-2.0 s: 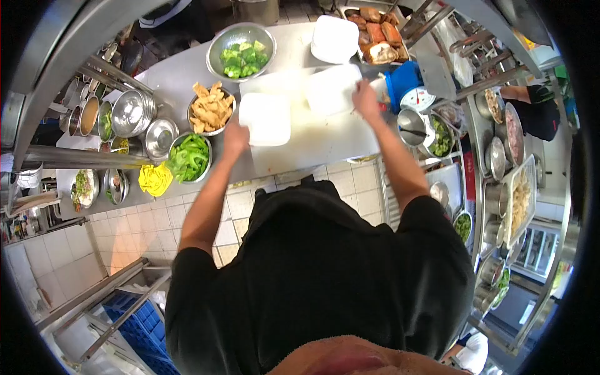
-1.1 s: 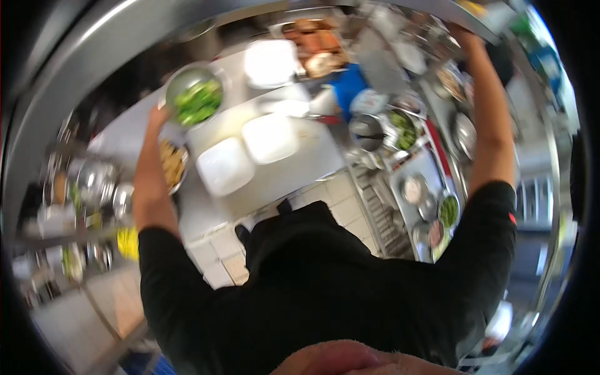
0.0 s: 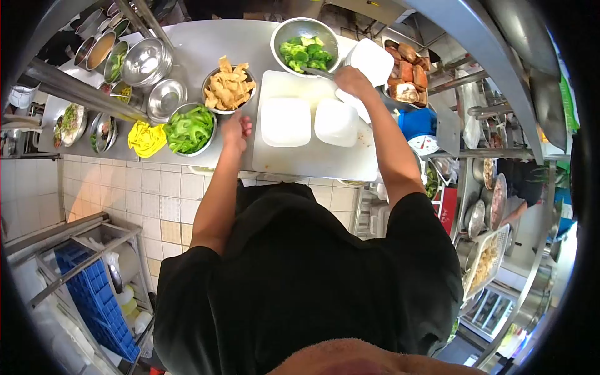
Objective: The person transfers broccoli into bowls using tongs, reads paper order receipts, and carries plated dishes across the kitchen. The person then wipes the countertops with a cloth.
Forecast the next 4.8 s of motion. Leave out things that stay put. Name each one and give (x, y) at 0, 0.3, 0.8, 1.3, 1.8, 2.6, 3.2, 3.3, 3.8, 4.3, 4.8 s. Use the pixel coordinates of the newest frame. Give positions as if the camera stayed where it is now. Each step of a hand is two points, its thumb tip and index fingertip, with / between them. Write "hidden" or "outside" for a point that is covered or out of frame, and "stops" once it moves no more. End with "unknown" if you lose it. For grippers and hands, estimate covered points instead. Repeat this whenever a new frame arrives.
metal tongs: (321, 73) (312, 60) (314, 132) (320, 69) (306, 123) (302, 116) (324, 61) (327, 64) (320, 65) (311, 122) (315, 121)
left hand: (240, 112)/(244, 114) (247, 115)/(247, 118) (269, 135)/(266, 130) (265, 149)/(263, 146) (255, 158)/(254, 154) (251, 162)/(251, 158) (243, 170)/(243, 167) (243, 168)/(243, 164) (244, 167)/(244, 164) (255, 151)/(256, 147) (261, 141)/(262, 138)
right hand: (338, 77)/(341, 79) (326, 68)/(332, 69) (328, 142)/(329, 133) (333, 81)/(335, 77) (321, 136)/(322, 126) (314, 122)/(316, 113) (337, 73)/(341, 69) (339, 76)/(344, 71) (333, 78)/(335, 71) (325, 140)/(326, 131) (325, 137)/(331, 130)

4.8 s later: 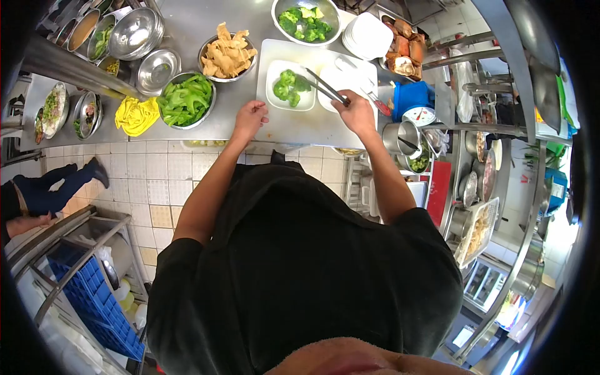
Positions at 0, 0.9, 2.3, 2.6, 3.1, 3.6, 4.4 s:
metal tongs: (323, 87) (337, 39) (327, 75) (316, 91) (329, 98) (308, 101) (329, 19)
right hand: (335, 103)/(339, 97) (348, 50)/(351, 48) (344, 89)/(346, 82) (334, 101)/(332, 94) (347, 109)/(347, 101) (330, 104)/(333, 103) (343, 33)/(346, 30)

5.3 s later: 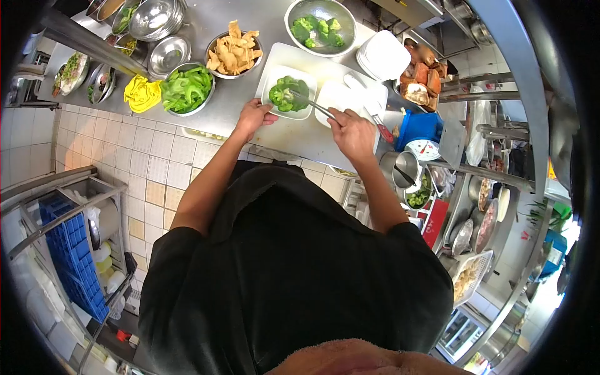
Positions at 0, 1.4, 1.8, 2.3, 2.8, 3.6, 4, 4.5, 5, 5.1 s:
white square bowl: (289, 93) (276, 91) (274, 92) (231, 5) (217, 10) stops
white square bowl: (337, 103) (337, 103) (337, 103) (337, 103) (337, 103) (330, 109) (304, 90) (303, 90) (300, 92) (298, 92)
metal tongs: (314, 105) (305, 91) (309, 85) (343, 41) (357, 120) (335, 54) (327, 120) (324, 23) (324, 80) (339, 56)
left hand: (271, 104)/(271, 104) (256, 102)/(260, 95) (254, 104)/(258, 99) (210, 22)/(214, 20) (206, 23)/(209, 25) (308, 110)/(310, 105) (286, 106)/(286, 101) (288, 104)/(284, 103) (277, 100)/(280, 99) (276, 100)/(279, 100)
right hand: (333, 122)/(333, 114) (315, 111)/(320, 102) (320, 105)/(325, 98) (350, 53)/(355, 53) (359, 138)/(366, 134) (345, 73)/(350, 69) (336, 135)/(342, 129) (334, 32)/(340, 35) (339, 89)/(339, 83) (352, 65)/(356, 61)

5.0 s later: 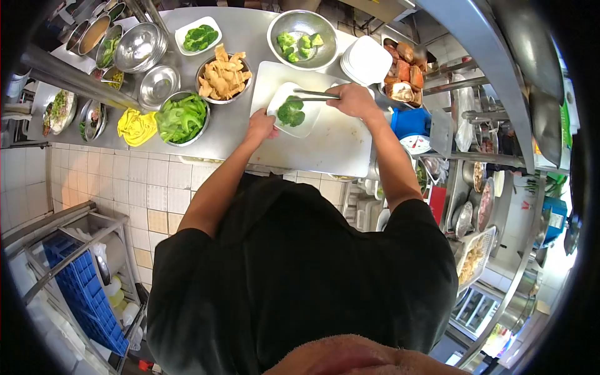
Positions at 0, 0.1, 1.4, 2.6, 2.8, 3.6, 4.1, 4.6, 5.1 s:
metal tongs: (316, 96) (327, 70) (315, 47) (321, 56) (328, 93) (311, 50) (316, 131) (332, 83) (318, 81)
left hand: (272, 119)/(274, 117) (272, 119)/(273, 118) (281, 122)/(280, 126) (282, 123)/(279, 127) (283, 122)/(280, 126) (281, 124)/(279, 129) (282, 123)/(282, 128) (282, 123)/(281, 128) (286, 126)/(284, 127)
right hand: (331, 103)/(330, 96) (340, 78)/(343, 72) (321, 56)/(328, 56) (333, 65)/(340, 68) (346, 108)/(347, 111) (321, 52)/(320, 56) (325, 147)/(328, 138) (342, 97)/(345, 96) (340, 87)/(338, 82)

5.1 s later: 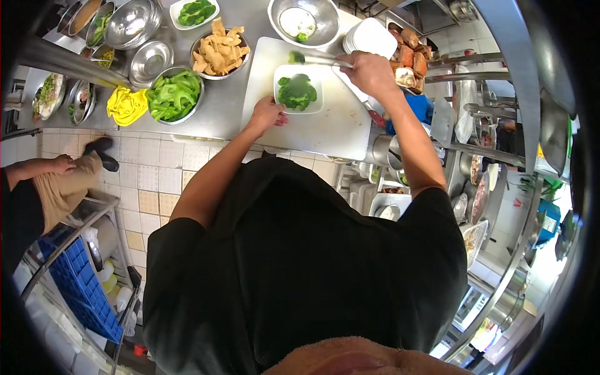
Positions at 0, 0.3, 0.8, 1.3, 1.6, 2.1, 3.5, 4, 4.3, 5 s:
white square bowl: (298, 89) (299, 89) (298, 90) (292, 88) (280, 78) outside (263, 15) stops
steel colander bowl: (304, 19) (304, 19) (304, 19) (304, 19) (304, 19) (301, 12) (337, 127) (346, 139) (353, 122) (353, 122)
metal tongs: (322, 59) (309, 75) (317, 39) (330, 116) (325, 43) (309, 36) (334, 147) (336, 159) (339, 134) (339, 134)
left hand: (284, 104)/(282, 105) (284, 106)/(282, 107) (284, 105)/(283, 106) (279, 102)/(280, 100) (263, 95)/(265, 92) (222, 8)/(223, 11) (236, 7)/(235, 5) (277, 84)/(282, 81) (220, 136)/(226, 130) (195, 17)/(193, 17)
right hand: (346, 66)/(343, 61) (333, 75)/(329, 73) (328, 49)/(337, 45) (344, 132)/(348, 122) (336, 61)/(334, 66) (313, 39)/(311, 38) (334, 159)/(332, 154) (334, 167)/(331, 163) (338, 159)/(332, 155) (231, 131)/(231, 128)

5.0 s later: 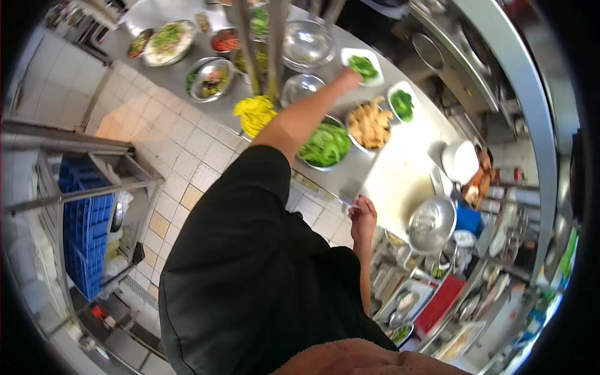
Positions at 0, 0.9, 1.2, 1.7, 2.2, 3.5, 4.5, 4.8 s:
long paper order receipts: hidden (99, 16) (99, 16) (99, 16) (90, 5) (82, 16) (87, 4) (87, 4)
steel bowl of sliced ingredients: (212, 80) (212, 80) (212, 80) (212, 80) (212, 80) (212, 80) (211, 81) (200, 75)
left hand: (359, 79)/(354, 76) (164, 158)/(163, 146) (131, 142)/(134, 137) (114, 78)/(118, 75) (83, 11)/(77, 14) (82, 27)/(80, 28) (132, 56)/(137, 55) (130, 52)/(135, 54)
right hand: (362, 200)/(360, 196) (202, 153)/(205, 157) (193, 146)/(198, 149) (193, 129)/(197, 134) (177, 124)/(181, 127) (159, 139)/(162, 141) (198, 91)/(206, 94) (187, 86)/(193, 90)

